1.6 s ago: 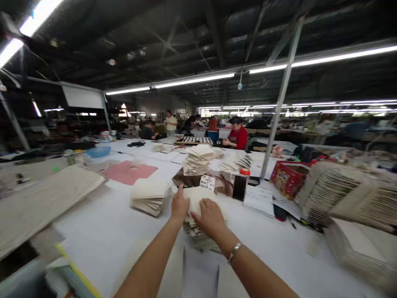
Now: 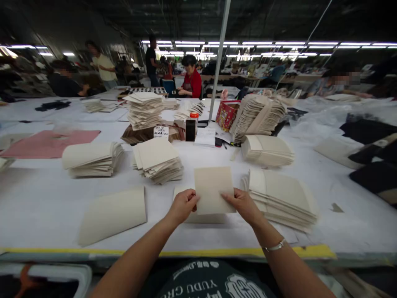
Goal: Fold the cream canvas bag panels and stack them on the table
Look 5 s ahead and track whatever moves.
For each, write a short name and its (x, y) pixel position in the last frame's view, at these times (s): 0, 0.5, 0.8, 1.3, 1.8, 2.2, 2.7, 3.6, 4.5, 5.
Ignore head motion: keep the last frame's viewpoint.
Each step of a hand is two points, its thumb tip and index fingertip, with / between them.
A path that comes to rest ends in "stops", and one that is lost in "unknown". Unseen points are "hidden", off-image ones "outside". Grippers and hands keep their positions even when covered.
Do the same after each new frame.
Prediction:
small square cream canvas panel: (214, 190) (214, 199) (203, 203) (202, 204) (201, 204) (201, 204) (201, 205) (201, 201) stops
left hand: (200, 196)/(200, 201) (186, 226)/(188, 217) (181, 233)/(186, 225) (180, 233)/(186, 225) (181, 233)/(186, 225) (180, 233)/(186, 225) (181, 233)/(185, 225) (185, 230)/(188, 222) (188, 230)/(190, 220) (214, 231)/(219, 222)
right hand: (224, 196)/(219, 195) (224, 204)/(218, 203) (211, 206)/(208, 206) (209, 207)/(207, 208) (207, 207)/(206, 208) (208, 207)/(207, 208) (208, 208)/(207, 208) (212, 206)/(216, 207) (213, 203)/(217, 202) (212, 203)/(215, 201)

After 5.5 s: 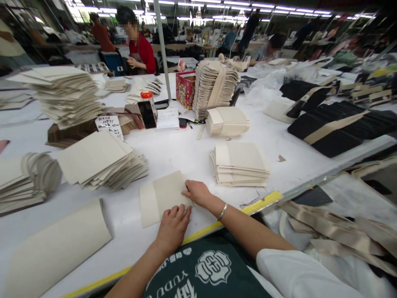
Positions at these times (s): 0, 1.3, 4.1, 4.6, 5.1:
small square cream canvas panel: (171, 192) (160, 189) (241, 167) stops
large rectangular cream canvas panel: (59, 244) (59, 244) (62, 257) (153, 220) (154, 203)
left hand: (186, 219)/(192, 208) (159, 204)/(153, 194) (82, 269)/(76, 250) (150, 248)/(159, 237) (54, 183)/(52, 173)
right hand: (184, 193)/(187, 189) (179, 187)/(188, 193) (201, 195)/(201, 183) unknown

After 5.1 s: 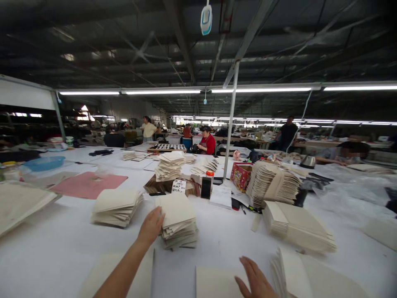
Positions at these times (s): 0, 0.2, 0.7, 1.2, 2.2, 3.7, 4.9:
small square cream canvas panel: (175, 209) (175, 209) (173, 205) (175, 204) (210, 240) outside outside
left hand: (162, 214)/(161, 207) (158, 216)/(160, 210) (157, 216)/(159, 211) (158, 217)/(160, 211) (203, 241)/(203, 229) outside outside

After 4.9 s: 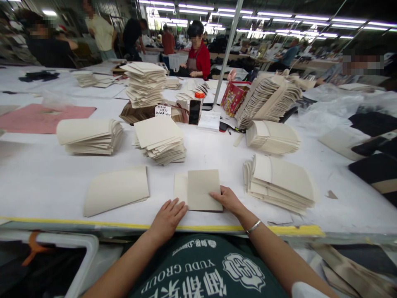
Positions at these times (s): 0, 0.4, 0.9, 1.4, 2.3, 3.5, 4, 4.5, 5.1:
left hand: (178, 216)/(188, 208) (183, 215)/(190, 209) (194, 208)/(190, 209) (193, 208)/(190, 208) (207, 207)/(205, 207) unknown
right hand: (211, 194)/(209, 191) (211, 192)/(209, 190) (212, 191)/(210, 190) (212, 192)/(210, 189) (219, 194)/(219, 191) unknown

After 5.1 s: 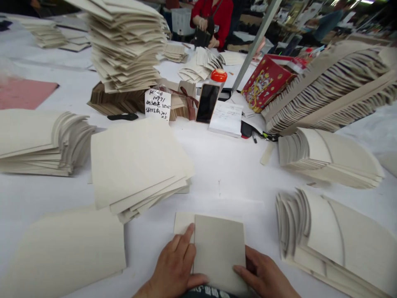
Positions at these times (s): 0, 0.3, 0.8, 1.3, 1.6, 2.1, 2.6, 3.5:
large rectangular cream canvas panel: (184, 223) (184, 223) (184, 223) (184, 223) (184, 223) (184, 223) (184, 223) (190, 285)
small square cream canvas panel: (219, 251) (219, 250) (219, 247) (216, 241) (215, 240) (228, 239) (234, 239) outside
left hand: (209, 281)/(191, 254) (208, 277)/(194, 245) (201, 253)/(200, 236) (204, 251)/(202, 233) unknown
right hand: (237, 268)/(232, 261) (237, 267)/(232, 262) (237, 248)/(247, 258) (236, 237)/(242, 245) (235, 235)/(241, 240) (240, 237)/(239, 226) (241, 243)/(238, 224) (264, 276)/(267, 239)

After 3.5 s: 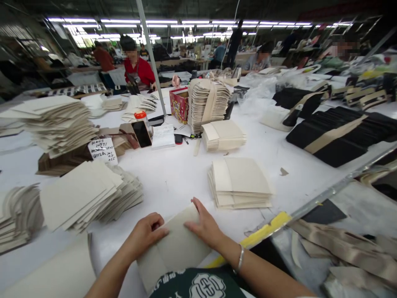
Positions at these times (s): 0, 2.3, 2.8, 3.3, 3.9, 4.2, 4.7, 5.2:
large rectangular cream canvas panel: (152, 265) (213, 189) stops
small square cream canvas panel: (182, 242) (248, 187) stops
large rectangular cream canvas panel: (56, 272) hidden hidden (162, 242) (146, 245) (138, 247) (124, 250) (124, 250)
small square cream canvas panel: (73, 192) (73, 192) (73, 192) (73, 192) (77, 188) (59, 183) (72, 173) (151, 193)
right hand: (187, 224)/(190, 203) (188, 232)/(183, 222) (140, 257)/(140, 250) (152, 197)/(152, 185) (26, 213)/(52, 200) (8, 202)/(35, 203) (32, 177)/(36, 179) (148, 218)/(147, 213)

